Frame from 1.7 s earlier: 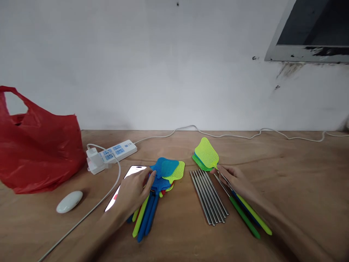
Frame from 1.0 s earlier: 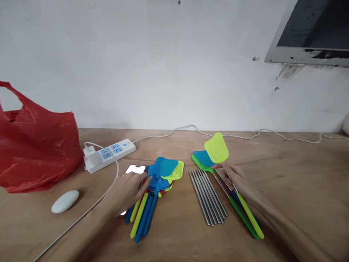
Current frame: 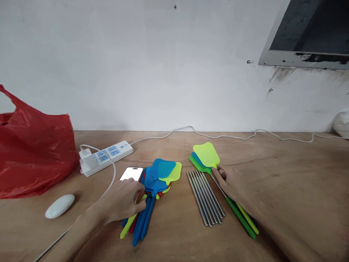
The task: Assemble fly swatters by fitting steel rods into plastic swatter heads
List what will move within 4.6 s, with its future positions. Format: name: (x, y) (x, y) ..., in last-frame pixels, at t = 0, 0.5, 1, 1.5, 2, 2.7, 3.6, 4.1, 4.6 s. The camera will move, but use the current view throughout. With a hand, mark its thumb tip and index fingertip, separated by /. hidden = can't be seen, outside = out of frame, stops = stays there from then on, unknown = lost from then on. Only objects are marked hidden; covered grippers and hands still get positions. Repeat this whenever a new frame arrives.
lime-green handle grip: (131, 220) (141, 213) (157, 209) (161, 203) (168, 203) (171, 207) (167, 205) (175, 216) (198, 206)
steel rod: (197, 199) (197, 199) (197, 199) (195, 198) (200, 191) (208, 186) (207, 188) (207, 202) (217, 175)
left hand: (141, 200)/(137, 205) (155, 194)/(146, 201) (161, 200)/(161, 196) (166, 208)/(168, 203) (172, 204)/(167, 215) (176, 210)/(170, 216) (172, 208)/(170, 211) (180, 224)/(176, 222) (169, 199)/(173, 183)
right hand: (213, 168)/(218, 177) (213, 173)/(215, 173) (198, 194)/(200, 195) (194, 201)/(202, 205) (198, 190)/(208, 200) (206, 179)/(198, 192) (204, 188)/(201, 189) (192, 214)/(188, 208) (210, 177)/(205, 186)

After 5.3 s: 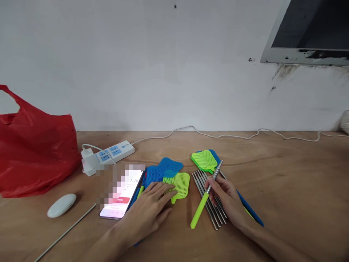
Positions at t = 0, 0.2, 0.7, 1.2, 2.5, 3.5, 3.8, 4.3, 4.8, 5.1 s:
lime-green handle grip: (200, 210) (200, 211) (202, 209) (205, 211) (206, 213) (242, 233) (243, 237) (240, 232) (240, 233) (239, 236)
steel rod: (215, 176) (215, 176) (216, 175) (217, 175) (216, 176) (199, 200) (198, 213) (197, 202) (199, 202) (200, 205)
lime-green swatter head: (177, 186) (178, 187) (176, 201) (175, 198) (171, 201) (161, 180) (160, 181) (161, 179) (162, 178) (165, 180)
left hand: (169, 205)/(181, 194) (169, 205)/(181, 195) (168, 214)/(179, 213) (163, 204)/(166, 204) (163, 203)/(170, 197) (163, 181)/(154, 168) (162, 180)/(153, 171) (164, 184)/(154, 165) (166, 188)/(159, 168) (168, 191)/(157, 168)
right hand: (208, 178)/(205, 190) (208, 178)/(205, 190) (210, 176)/(206, 188) (211, 174)/(209, 189) (210, 175)/(209, 190) (198, 202)/(189, 191) (200, 220)/(187, 205) (199, 205)/(189, 194) (198, 206)/(189, 195) (197, 207)/(188, 198)

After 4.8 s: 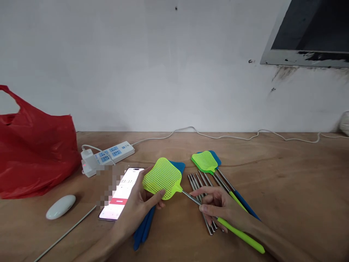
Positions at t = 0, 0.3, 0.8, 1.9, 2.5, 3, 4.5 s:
lime-green handle grip: (240, 235) (240, 238) (239, 237) (171, 207) (169, 206) (167, 213) (162, 238)
steel rod: (199, 204) (201, 207) (206, 195) (200, 191) (197, 191) (194, 196) (193, 219)
lime-green swatter head: (162, 179) (165, 181) (178, 162) (234, 175) (230, 177) (229, 179) (237, 194)
left hand: (166, 189)/(159, 169) (168, 192)/(158, 169) (157, 176)/(147, 157) (176, 206)/(175, 210) (175, 204)/(171, 209) (178, 209)/(174, 216) (181, 234)/(174, 235)
right hand: (199, 207)/(190, 197) (197, 209)/(188, 199) (202, 189)/(196, 186) (217, 173)/(202, 183) (214, 174)/(201, 187) (210, 179)/(199, 184) (201, 214)/(205, 218)

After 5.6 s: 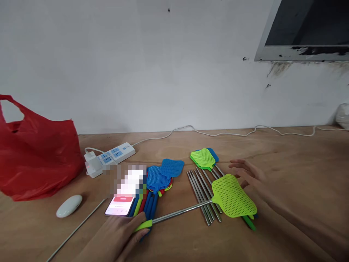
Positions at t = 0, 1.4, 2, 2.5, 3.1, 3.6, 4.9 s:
lime-green handle grip: (139, 229) (160, 216) (250, 235) (247, 204) (241, 202) stops
steel rod: (182, 212) (183, 199) (230, 191) (224, 178) stops
lime-green swatter head: (233, 196) (218, 178) (218, 147) (207, 154) (206, 158) stops
blue handle grip: (153, 207) (153, 207) (153, 207) (153, 207) (153, 207) (152, 216) (155, 215)
left hand: (144, 231)/(147, 229) (165, 216)/(168, 220) (165, 190)/(159, 200) (156, 179)/(150, 192) (159, 199)/(148, 206) (161, 207)/(151, 209) (164, 207)/(152, 211)
right hand: (233, 167)/(230, 164) (230, 182)/(218, 186) (215, 167)/(216, 177) (213, 166)/(215, 166) (212, 171)/(210, 169) (208, 178)/(205, 179) (196, 207)/(195, 206)

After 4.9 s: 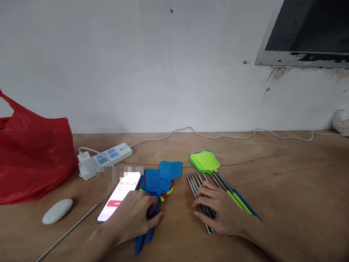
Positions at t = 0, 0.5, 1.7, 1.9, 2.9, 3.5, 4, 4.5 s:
blue handle grip: (152, 222) (152, 220) (163, 210) (162, 210) (167, 208) (169, 209) (169, 211) (169, 208)
steel rod: (198, 204) (198, 204) (200, 204) (200, 203) (209, 181) (204, 183) (205, 188) (201, 185)
left hand: (161, 212)/(149, 216) (158, 208)/(149, 215) (163, 211)/(162, 214) (162, 213)/(161, 215) (168, 216)/(164, 217) (168, 216)/(169, 214) (169, 218)/(173, 215) (167, 216)/(171, 211)
right hand: (196, 213)/(195, 211) (195, 209)/(195, 211) (199, 205)/(197, 205) (201, 205)/(196, 204) (215, 171)/(208, 180) (208, 176)/(203, 181) (207, 180)/(200, 191) (211, 178)/(208, 180)

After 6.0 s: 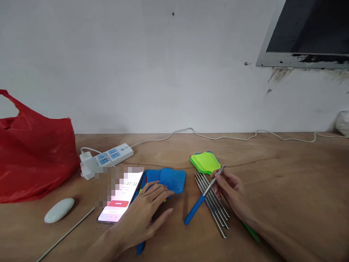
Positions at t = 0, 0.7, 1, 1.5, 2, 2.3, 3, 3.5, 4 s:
blue handle grip: (195, 210) (211, 208) (209, 208) (216, 209) (216, 208) (217, 208) (223, 218) (250, 243) (247, 252)
steel rod: (214, 180) (214, 175) (207, 173) (234, 183) (234, 181) (238, 183) (233, 178) (209, 206) (207, 221)
blue swatter head: (173, 180) (176, 198) (175, 202) (173, 202) (173, 202) (174, 202) (171, 192) stops
left hand: (170, 210)/(178, 194) (168, 214)/(175, 197) (169, 223)/(171, 202) (169, 225)/(169, 201) (168, 224)/(169, 203) (171, 225)/(169, 204) (172, 212)/(165, 193) stops
right hand: (215, 175)/(210, 180) (210, 189)/(205, 194) (205, 190)/(201, 197) (236, 183)/(223, 183) (231, 183)/(222, 183) (233, 180)/(227, 177) (227, 172)/(223, 164) (199, 202)/(198, 211) (195, 223)/(202, 236)

